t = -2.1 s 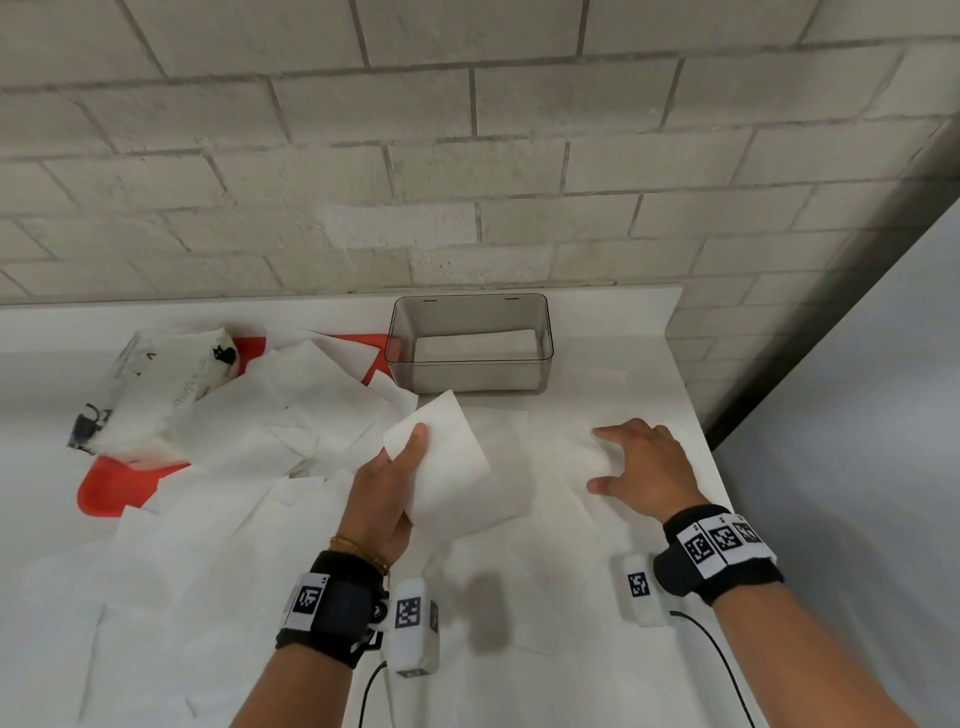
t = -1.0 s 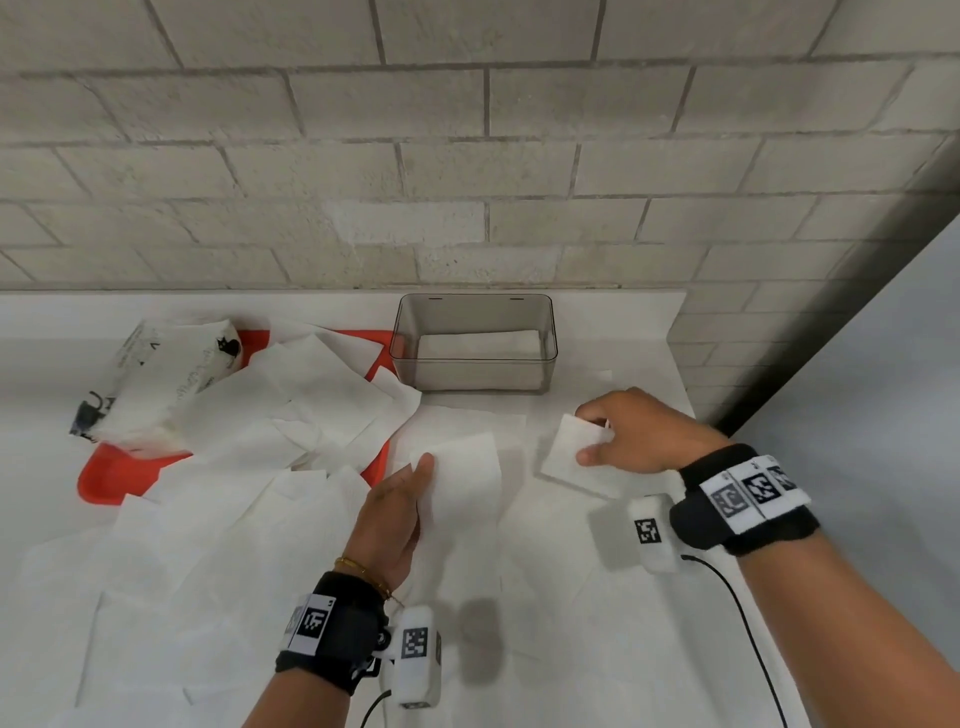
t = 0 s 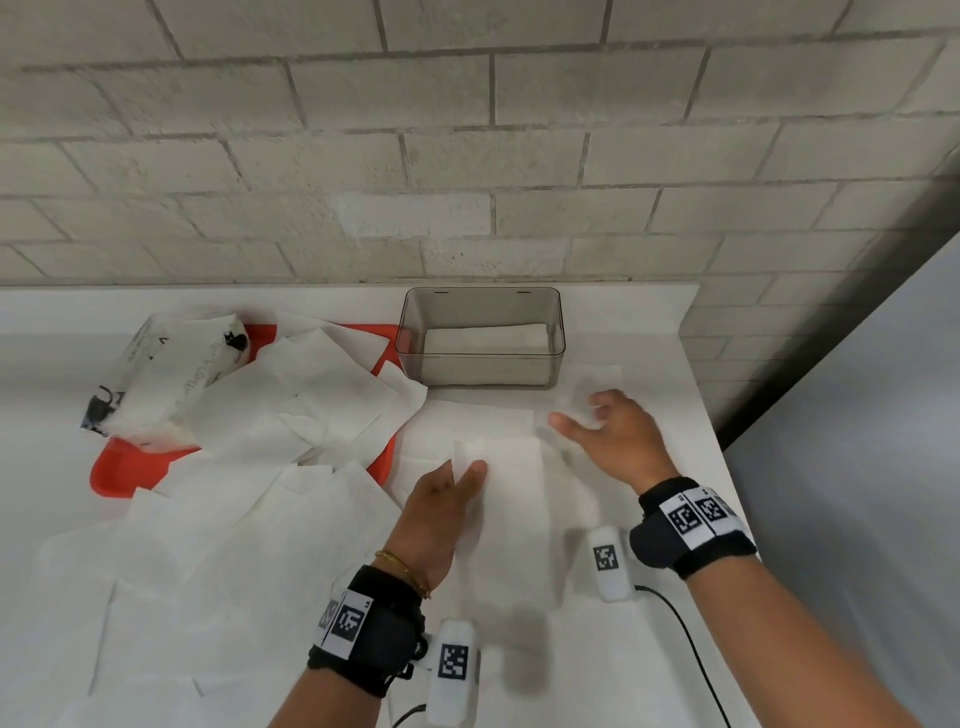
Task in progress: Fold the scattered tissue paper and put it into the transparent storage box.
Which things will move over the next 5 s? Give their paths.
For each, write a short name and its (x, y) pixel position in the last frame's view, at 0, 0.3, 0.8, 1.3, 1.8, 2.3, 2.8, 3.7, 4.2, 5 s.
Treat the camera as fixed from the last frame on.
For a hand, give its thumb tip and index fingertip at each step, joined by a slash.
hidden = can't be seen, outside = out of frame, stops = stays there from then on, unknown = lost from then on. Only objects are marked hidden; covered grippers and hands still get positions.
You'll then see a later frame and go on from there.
white tissue stack: (507, 518) (476, 512) (481, 503) (493, 488) (482, 463) (525, 513) (532, 502) (512, 466) (455, 278) (496, 334)
white tissue sheet: (588, 390) (588, 390) (594, 427) hidden hidden hidden hidden hidden hidden hidden
left hand: (486, 459)/(497, 487) (461, 442)/(454, 489) (468, 444)/(499, 447) (460, 439)/(481, 448) (435, 442)/(443, 415) (474, 535)/(478, 492) (495, 520)/(495, 499) (457, 457)/(460, 457) (397, 291)/(398, 286) (445, 319)/(433, 317)
right hand: (551, 420)/(589, 400) (577, 416)/(640, 406) (590, 407)/(594, 383) (552, 549)/(539, 476) (497, 545)/(513, 494) (555, 535)/(559, 500) (559, 517)/(569, 501) (561, 473)/(558, 459) (562, 539)/(560, 480) (565, 538)/(581, 489)

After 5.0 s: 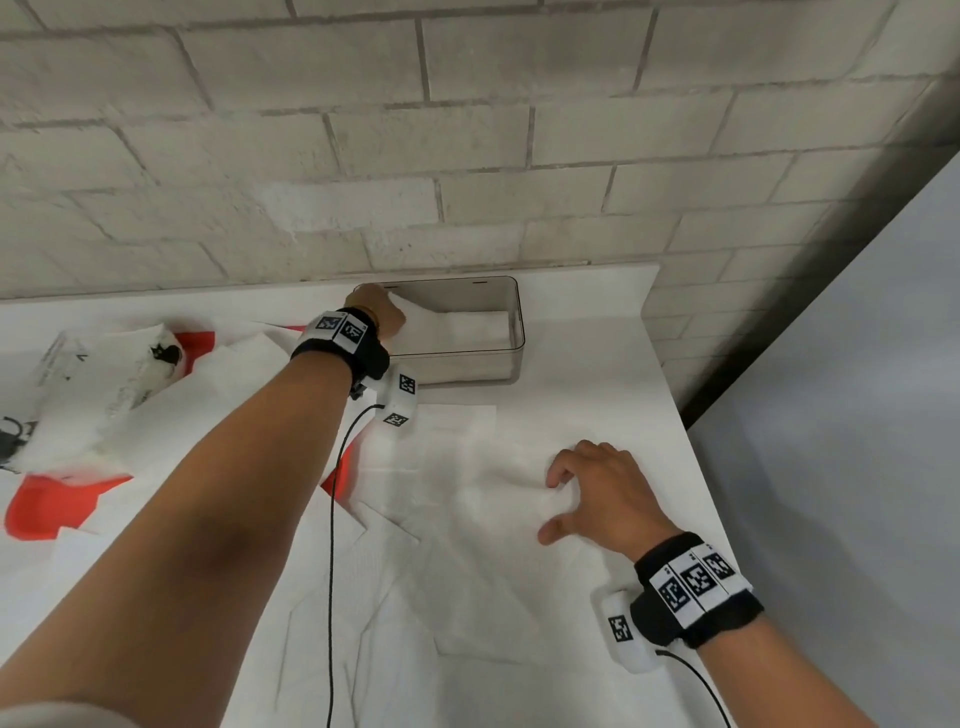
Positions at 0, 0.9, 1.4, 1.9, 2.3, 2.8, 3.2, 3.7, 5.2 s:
white tissue stack: (518, 518) (551, 492) (531, 500) (536, 528) (467, 493) (508, 577) (572, 546) (495, 524) (498, 536)
left hand: (397, 317)/(384, 315) (525, 496)/(504, 469) (506, 478)/(524, 466) (532, 504)/(527, 505) (436, 465)/(453, 475) (485, 539)/(499, 530) (538, 501)/(544, 513) (461, 530)/(435, 432) (468, 531)/(455, 514)
right hand: (534, 541)/(549, 488) (586, 477)/(582, 470) (542, 471)/(548, 454) (533, 478)/(540, 459) (615, 593)/(591, 500) (606, 552)/(616, 523) (583, 452)/(578, 474) (542, 507)/(544, 475) (544, 522)/(532, 505)

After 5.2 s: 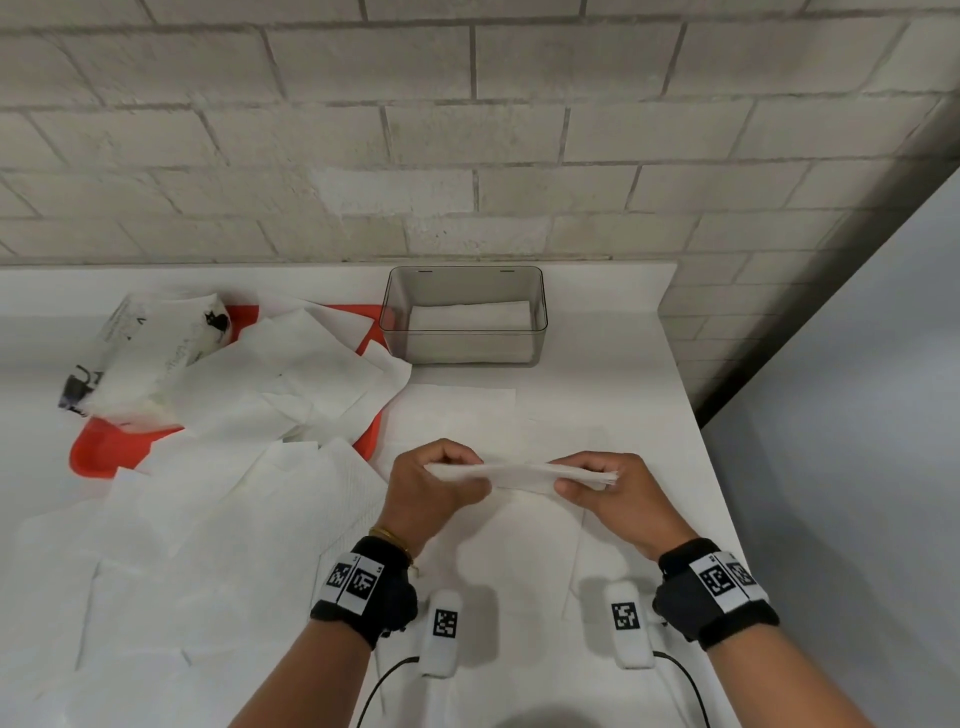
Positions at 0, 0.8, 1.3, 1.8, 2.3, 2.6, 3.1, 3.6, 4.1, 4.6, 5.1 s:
white tissue stack: (521, 476) (507, 461) (470, 404) (464, 288) (477, 310) (471, 317) stops
white tissue stack: hidden hidden hidden (517, 494) (526, 497) (534, 480) (563, 445) (560, 421) (532, 445) (395, 476) (385, 545)
left hand: (488, 489)/(477, 472) (473, 456)/(464, 454) (431, 390)/(431, 396) (432, 284)/(426, 288) (452, 298)/(417, 302) (491, 297)/(482, 289) (534, 383)/(526, 388) (482, 371)/(500, 370) (480, 388)/(515, 397) (368, 438)/(380, 428) (353, 510)/(383, 495)
right hand: (558, 486)/(548, 469) (558, 460)/(548, 444) (557, 431)/(558, 418) (548, 492)/(562, 441) (555, 454)/(556, 447) (563, 432)/(559, 422) (572, 405)/(571, 415) (602, 363)/(574, 364) (555, 370)/(589, 414) (488, 533)/(520, 483) (501, 512)/(510, 499)

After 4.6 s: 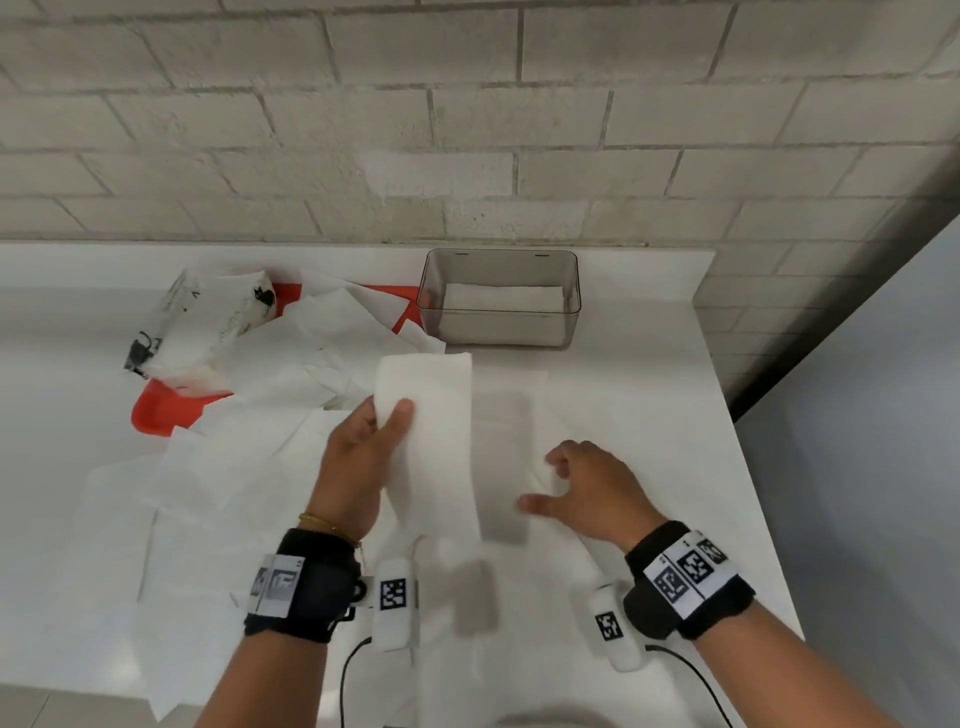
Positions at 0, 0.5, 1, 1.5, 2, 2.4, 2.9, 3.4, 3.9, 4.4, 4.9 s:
white tissue stack: (430, 443) (418, 509) (502, 473) (428, 464) (479, 466) (515, 494) (521, 500) (506, 475) (478, 279) (505, 288) (499, 290)
white tissue stack: hidden hidden hidden hidden hidden hidden hidden hidden (516, 490) (546, 459) (550, 460)
left hand: (407, 404)/(418, 396) (391, 471)/(418, 460) (467, 432)/(495, 435) (417, 429)/(429, 404) (444, 450)/(461, 438) (465, 512)/(464, 479) (465, 511)/(473, 497) (444, 453)/(439, 449) (419, 283)/(418, 286) (455, 277)/(457, 276) (518, 378)/(529, 350)
right hand: (517, 504)/(548, 460) (529, 486)/(538, 474) (508, 459)/(515, 455) (552, 608)/(553, 530) (508, 511)/(520, 498) (544, 521)/(555, 489) (547, 522)/(561, 495) (562, 473)/(561, 456) (546, 490)/(558, 438) (556, 486)/(569, 436) (572, 437)/(581, 418)

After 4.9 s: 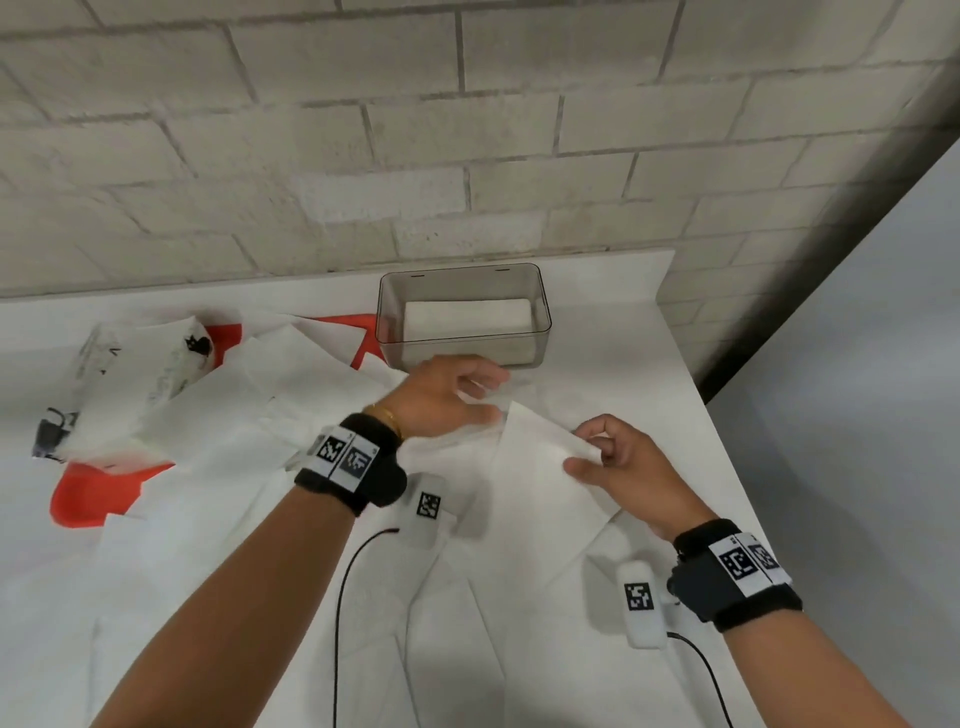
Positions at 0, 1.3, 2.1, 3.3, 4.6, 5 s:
white tissue stack: (543, 495) (572, 463) (547, 477) (563, 471) (553, 451) (554, 459)
left hand: (498, 411)/(506, 379) (525, 434)/(537, 455) (500, 427)/(520, 455) (511, 456)/(531, 464) (508, 447)/(533, 445) (510, 435)/(542, 439)
right hand: (563, 467)/(570, 446) (575, 427)/(587, 416) (566, 454)/(578, 412) (607, 382)/(596, 378) (609, 387)/(603, 388) (580, 395)/(572, 403)

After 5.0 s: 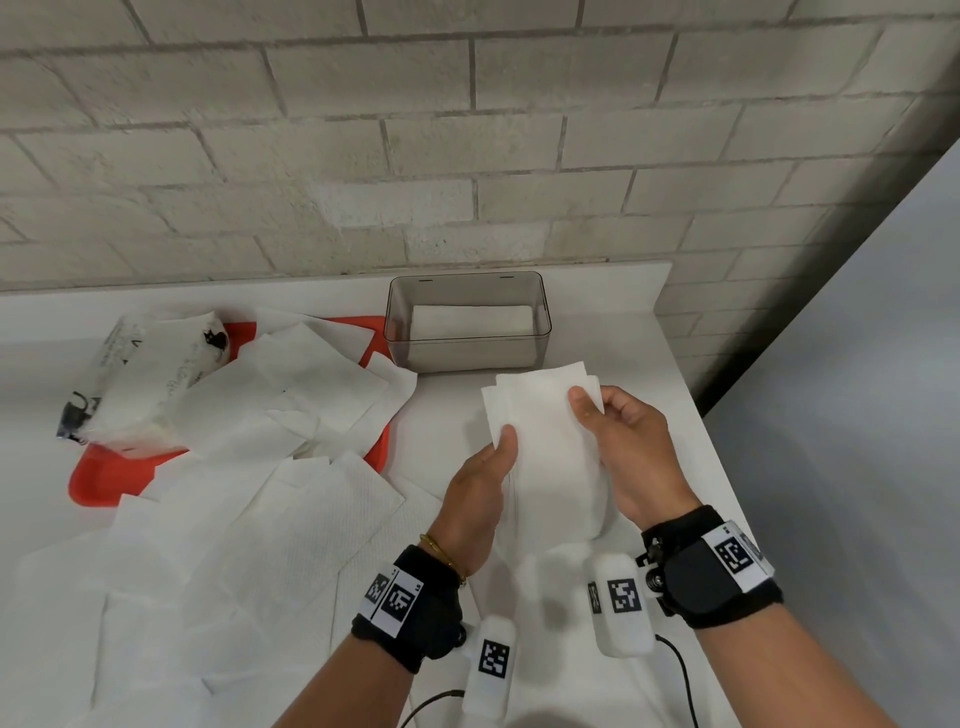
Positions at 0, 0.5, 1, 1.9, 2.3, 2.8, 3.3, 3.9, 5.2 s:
white tissue stack: (549, 450) (533, 434) (542, 458) (548, 455) (549, 438) (544, 422) (540, 394) (558, 397) (469, 305)
left hand: (508, 427)/(539, 433) (497, 426)/(493, 412) (510, 468)/(503, 442) (508, 467)/(507, 445) (506, 452)/(506, 435) (520, 468)/(509, 452) (512, 432)/(527, 423) (519, 442)/(522, 424) (416, 291)/(412, 292)
right hand: (575, 391)/(568, 399) (571, 470)/(575, 445) (565, 481)/(570, 446) (564, 474)/(570, 447) (565, 458)/(580, 446) (551, 414)/(560, 394) (537, 393)/(530, 368) (560, 379)/(561, 362) (548, 527)/(541, 488)

